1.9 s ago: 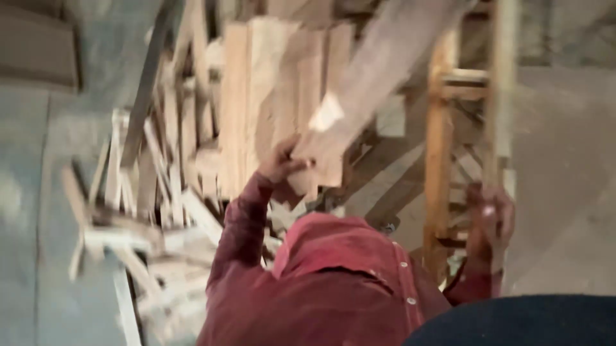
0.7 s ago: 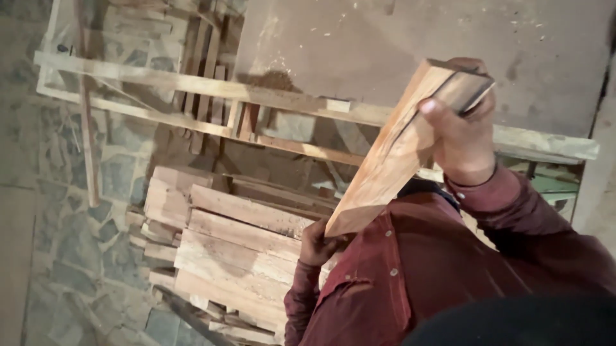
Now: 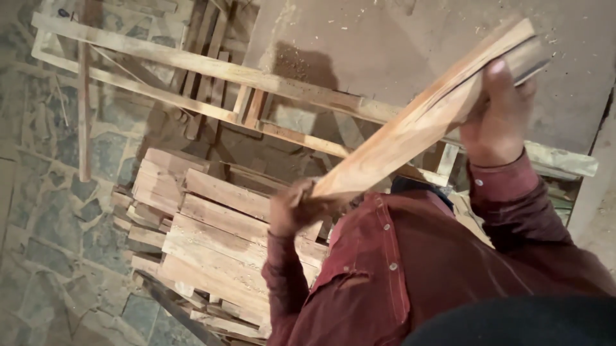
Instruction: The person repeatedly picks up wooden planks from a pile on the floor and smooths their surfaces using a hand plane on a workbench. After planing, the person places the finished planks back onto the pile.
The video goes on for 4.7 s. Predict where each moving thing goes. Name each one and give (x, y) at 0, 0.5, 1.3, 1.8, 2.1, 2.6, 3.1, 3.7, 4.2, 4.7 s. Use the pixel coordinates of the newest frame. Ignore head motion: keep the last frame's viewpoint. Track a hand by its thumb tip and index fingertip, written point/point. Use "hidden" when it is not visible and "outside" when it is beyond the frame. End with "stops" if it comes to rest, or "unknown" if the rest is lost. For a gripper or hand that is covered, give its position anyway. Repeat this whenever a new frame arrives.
wooden plank with dark crack: (424, 117) (435, 100) (491, 108) (506, 115) (508, 111) (523, 117) (529, 120) (499, 112) (383, 110) (317, 192)
hinged wooden stop block: (348, 102) (347, 103) (346, 105) (346, 97) (346, 93) (350, 89) (353, 91) (348, 88) (347, 109) (347, 109)
left hand: (329, 203)/(313, 189) (401, 71)/(382, 62) (353, 120)/(356, 92) (355, 109)/(350, 79) (350, 105)/(348, 74) (351, 86)/(342, 71) (358, 87)/(349, 70) (353, 84)/(338, 69) (281, 212)/(269, 214) (316, 208)/(293, 189)
right hand: (498, 67)/(503, 47) (506, 158)/(529, 141) (429, 107)/(455, 81) (447, 115)/(473, 94) (446, 116)/(471, 88) (444, 113)/(468, 89) (457, 110)/(486, 85) (444, 106)/(471, 82) (371, 115)/(385, 106) (317, 189)/(317, 149)

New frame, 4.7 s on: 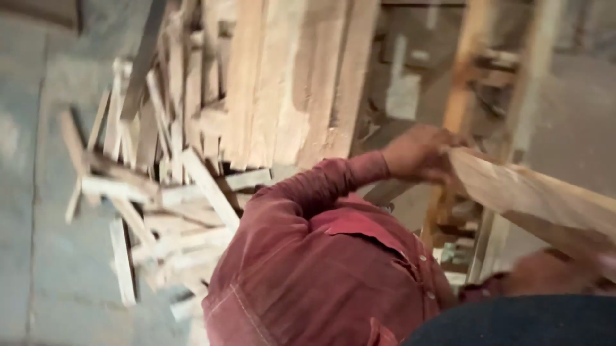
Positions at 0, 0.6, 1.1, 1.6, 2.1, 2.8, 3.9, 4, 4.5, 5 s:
wooden plank with dark crack: (544, 204) (258, 137) (185, 182) (207, 195) (207, 195) (207, 195) hidden hidden hidden hidden
pale straight-grained wooden plank: (244, 82) (244, 82) (244, 82) (231, 80) (224, 77) (468, 101) outside (598, 339) (593, 325) outside
hinged wooden stop block: (515, 180) (515, 180) (515, 180) (515, 180) (515, 180) (515, 180) (515, 180) (515, 180) (519, 182) (549, 196)
left hand: (446, 179)/(459, 147) (264, 169)/(271, 167) (203, 198)/(196, 204) (245, 118)/(227, 110) (240, 112)/(221, 110) (352, 119)/(346, 122) (535, 210)/(570, 205) (529, 206)/(564, 190) (503, 186)/(542, 171) (512, 248)/(565, 240)
right hand: (582, 216)/outside (371, 181)/(362, 149) (466, 153)/(478, 141) (494, 178)/(508, 166) (492, 189)/(500, 187) (491, 220)/(491, 169) (523, 270)/(562, 290) (520, 263)/(557, 279) (494, 276)/(514, 293) (504, 289)/(513, 304)

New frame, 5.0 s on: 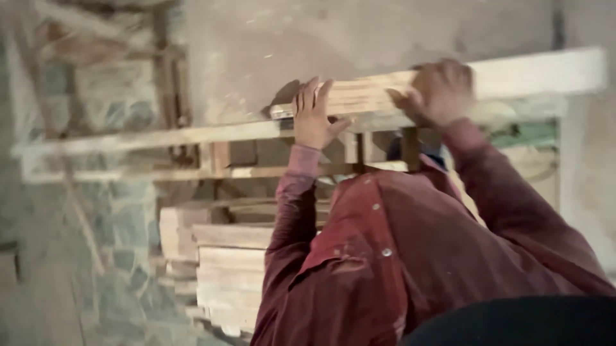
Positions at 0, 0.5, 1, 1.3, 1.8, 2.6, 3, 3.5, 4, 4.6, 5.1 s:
pale straight-grained wooden plank: (452, 83) (447, 88) (442, 88) (426, 88) (431, 96) (426, 5) (434, 73) (497, 17) (399, 42) (445, 71) (440, 63)
hinged wooden stop block: (283, 113) (283, 113) (283, 113) (283, 113) (283, 113) (283, 113) (283, 113) (283, 113) (283, 113) (293, 106) (294, 92)
left hand: (353, 119)/(328, 82) (382, 132)/(381, 83) (387, 135)/(381, 82) (388, 133)/(376, 82) (384, 136)/(379, 87) (385, 57)/(374, 2) (391, 95)/(379, 56) (425, 55)/(415, 40) (339, 112)/(323, 95) (296, 102)/(282, 90) (389, 111)/(383, 56)
right hand: (411, 91)/(429, 72) (408, 94)/(436, 63) (407, 105)/(417, 69) (413, 97)/(437, 64) (409, 96)/(436, 66) (405, 13)/outside (427, 84)/(447, 51) (449, 84)/(508, 22) (381, 68)/(388, 14) (422, 91)/(429, 53) (411, 71)/(416, 43)

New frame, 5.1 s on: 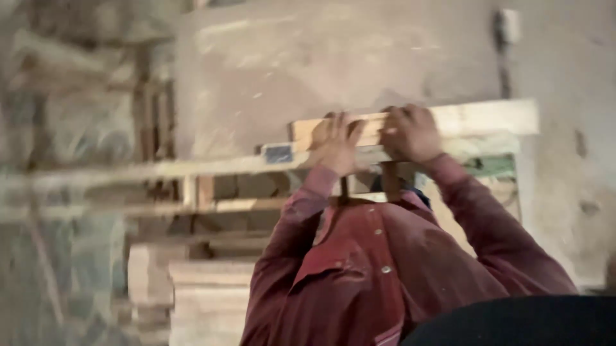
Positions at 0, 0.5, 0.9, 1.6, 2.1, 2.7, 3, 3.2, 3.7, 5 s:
pale straight-grained wooden plank: (414, 125) (421, 107) (413, 83) (404, 171) (420, 110) (460, 16) outside outside outside outside
left hand: (370, 167)/(362, 118) (374, 150)/(366, 105) (376, 122)/(366, 71) (385, 175)/(381, 148) (422, 152)/(414, 148) (452, 84)/(450, 71) outside outside outside outside
right hand: (389, 133)/(392, 109) (395, 112)/(404, 91) (389, 76)/(397, 63) (397, 174)/(406, 161) (430, 193)/(440, 177) (422, 171)/(455, 139) (435, 172)/(456, 149) (428, 175)/(434, 159) (432, 177)/(436, 162) (425, 170)/(427, 157)

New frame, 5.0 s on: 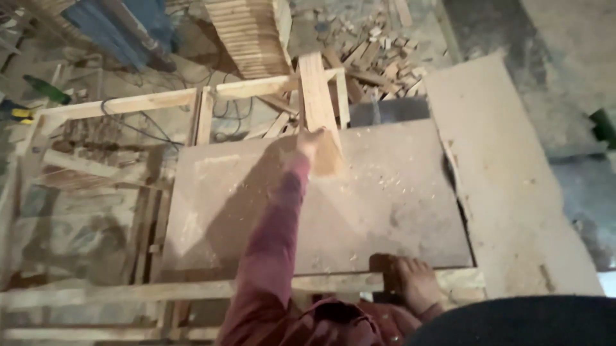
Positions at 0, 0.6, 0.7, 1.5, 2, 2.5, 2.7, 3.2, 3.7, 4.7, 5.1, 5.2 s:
wooden plank with dark end: hidden hidden hidden outside outside outside outside (274, 260) (343, 237) (364, 240) (378, 242) (378, 244)
hinged wooden stop block: (252, 272) (252, 272) (252, 272) (252, 272) (252, 272) (252, 272) (252, 272) (252, 272) (252, 272) (252, 266) (257, 260) (256, 260)
left hand: (321, 119)/(315, 116) (198, 318)/(166, 340) outside outside outside outside outside outside/(201, 345) (284, 252)/(286, 220) (254, 278)/(229, 265) (257, 271)/(237, 260) (259, 269)/(238, 258)
right hand: (395, 272)/(396, 259) (387, 245)/(392, 248) (381, 249)/(384, 246) (334, 284)/(340, 270) (332, 292)/(338, 275) (339, 288)/(343, 273) (347, 280)/(345, 264) (341, 297)/(340, 291) (329, 254)/(334, 229) (346, 242)/(353, 229) (356, 244)/(364, 226) (356, 244)/(366, 225)

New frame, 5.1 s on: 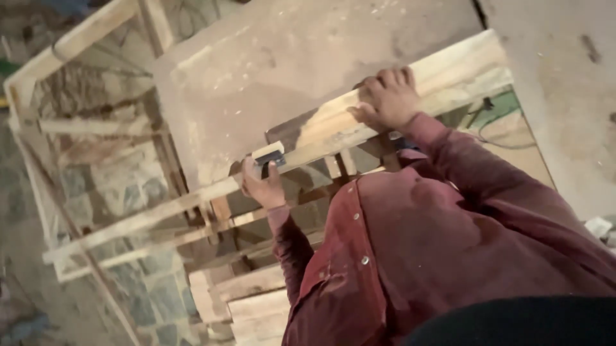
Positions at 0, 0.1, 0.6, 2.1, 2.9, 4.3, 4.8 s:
wooden plank with dark end: (385, 96) (385, 98) (383, 100) (374, 90) (365, 84) (303, 102) (382, 105)
left hand: (271, 163)/(248, 159) (273, 162)/(248, 157) (356, 146)/(329, 106) (364, 142)/(337, 99) (359, 131)/(326, 90) (335, 170)/(323, 159) (275, 193)/(249, 192)
right hand: (362, 105)/(366, 84) (361, 105)/(367, 82) (360, 104)/(371, 81) (365, 100)/(368, 77) (353, 98)/(357, 67) (335, 136)/(323, 78) (381, 130)/(373, 89)

